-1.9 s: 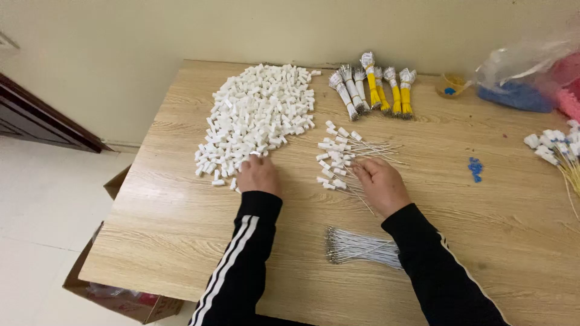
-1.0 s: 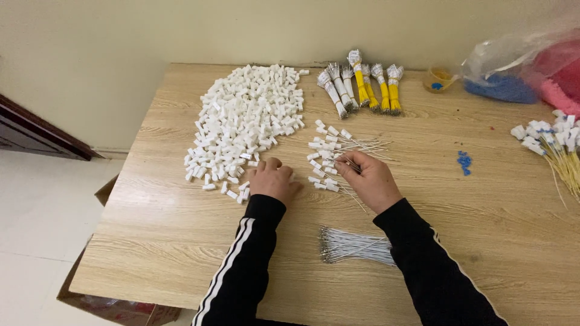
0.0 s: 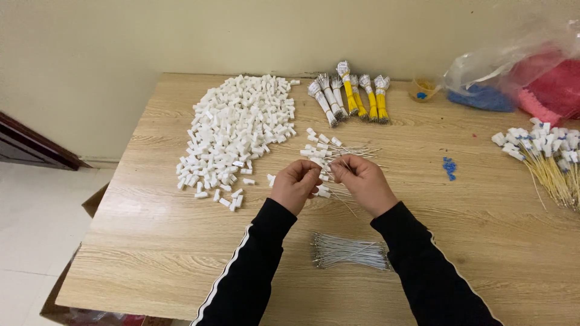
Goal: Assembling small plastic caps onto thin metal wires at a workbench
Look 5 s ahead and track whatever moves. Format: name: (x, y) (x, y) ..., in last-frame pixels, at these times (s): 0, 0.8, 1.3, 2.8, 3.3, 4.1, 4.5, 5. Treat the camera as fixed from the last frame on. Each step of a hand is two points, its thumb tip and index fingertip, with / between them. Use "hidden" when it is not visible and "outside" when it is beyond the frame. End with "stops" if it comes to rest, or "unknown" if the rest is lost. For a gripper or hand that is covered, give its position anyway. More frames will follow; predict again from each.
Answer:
white plastic cap: hidden hidden hidden (269, 177) (292, 167) (313, 168) stops
left hand: (318, 171)/(319, 169) (312, 168)/(315, 166) (313, 167)/(318, 168) (281, 185)/(269, 174) (296, 172)/(294, 163) (309, 168)/(314, 159) stops
right hand: (334, 165)/(331, 164) (333, 170)/(331, 171) (330, 170)/(330, 171) (343, 163)/(339, 160) (330, 174)/(330, 171) stops

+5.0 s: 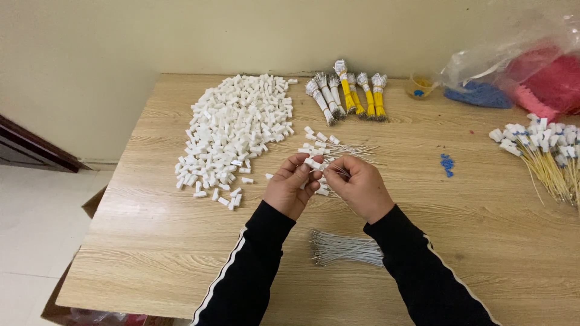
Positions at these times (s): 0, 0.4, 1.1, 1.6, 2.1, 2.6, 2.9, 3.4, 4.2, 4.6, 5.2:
small bunch of thin white wires: (337, 171) (338, 173) (336, 174) (342, 168) (336, 169) (341, 160) (341, 166) (332, 174) stops
white plastic cap: hidden hidden hidden (304, 162) (319, 164) (317, 160) (317, 163) (302, 165) (307, 165) stops
left hand: (306, 165)/(307, 156) (307, 163)/(309, 160) (311, 165)/(311, 165) (302, 183)/(301, 166) (315, 167)/(317, 162) (314, 166)/(318, 168) (313, 170)/(311, 160) (302, 166)/(301, 152) (305, 168)/(303, 155) (307, 169)/(304, 157) (310, 170)/(307, 159)
right hand: (328, 173)/(328, 172) (328, 174)/(326, 169) (327, 175)/(326, 174) (340, 167)/(336, 169) (329, 173)/(325, 171) (336, 160)/(331, 157) (330, 167)/(329, 164) (319, 175)/(320, 175) (328, 173)/(329, 171) (325, 171)/(327, 171) (324, 172)/(323, 170)

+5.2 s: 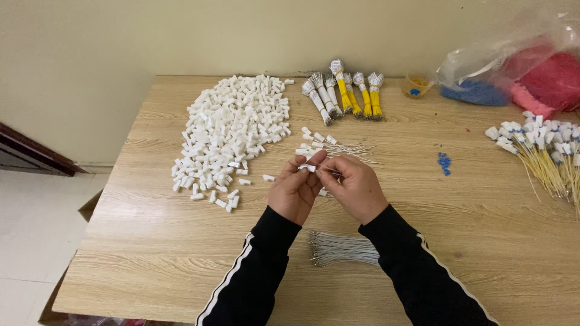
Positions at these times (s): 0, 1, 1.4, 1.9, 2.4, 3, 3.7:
white plastic cap: (268, 177) (268, 177) (268, 177) (268, 177) (284, 172) (309, 169) (312, 171)
left hand: (307, 171)/(303, 159) (302, 162)/(306, 158) (300, 165)/(303, 162) (266, 178)/(265, 165) (286, 174)/(287, 167) (304, 169)/(306, 165) (307, 169)/(309, 165)

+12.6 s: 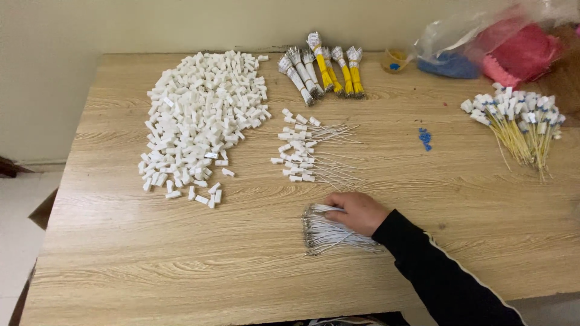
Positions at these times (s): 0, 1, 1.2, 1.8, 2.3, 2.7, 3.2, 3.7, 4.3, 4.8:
thick bunch of thin white wires: (326, 209) (303, 190) (308, 168) (331, 161) (319, 156) (323, 152) (328, 151) (327, 156) (327, 160) (318, 156)
white plastic cap: (228, 172) (228, 172) (228, 172) (245, 163) (262, 154) (288, 155) (296, 164) (299, 164) (308, 168) (304, 165)
right hand: (325, 216)/(327, 210) (304, 191)/(302, 185) (308, 173)/(311, 170) (328, 169)/(323, 164) (317, 164)/(312, 164) (319, 157)/(315, 163) (322, 160)/(323, 163) (322, 165)/(322, 166) (320, 167)/(323, 172) (315, 164)/(319, 170)

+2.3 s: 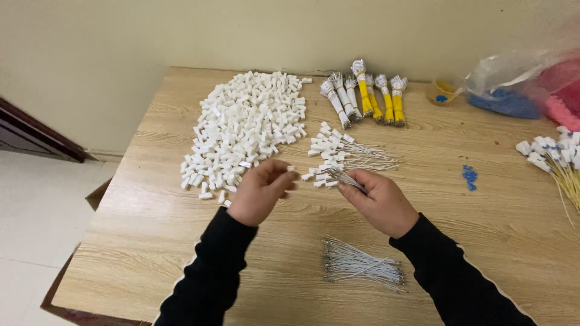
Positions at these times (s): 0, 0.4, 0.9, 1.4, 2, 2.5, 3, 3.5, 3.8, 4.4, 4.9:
thick bunch of thin white wires: (347, 179) (351, 175) (357, 175) (355, 179) (355, 183) (346, 179) (358, 157) (362, 162) (356, 167) (357, 167) (357, 173)
white plastic cap: (292, 169) (317, 173) (323, 183) (326, 183) (334, 188) (331, 186) (332, 178) (318, 180) (321, 193) (321, 193) hidden
white plastic cap: hidden hidden hidden hidden hidden hidden hidden hidden hidden (308, 173) (337, 179)
left hand: (292, 176)/(291, 169) (310, 176)/(317, 165) (317, 185)/(322, 179) (318, 182)/(323, 179) (326, 185)/(328, 180) (324, 181)/(325, 178) (323, 174)/(323, 170) (316, 177)/(316, 164) (257, 181)/(254, 170) (312, 181)/(310, 167) (335, 179)/(337, 176)
right hand: (344, 186)/(340, 186) (346, 180)/(342, 185) (350, 183)/(350, 186) (349, 188)/(349, 189) (346, 190)/(349, 195) (342, 187)/(346, 193) (355, 164)/(356, 176) (360, 166)/(357, 174) (347, 171)/(347, 172) (347, 175)/(345, 172) (349, 177)/(349, 180)

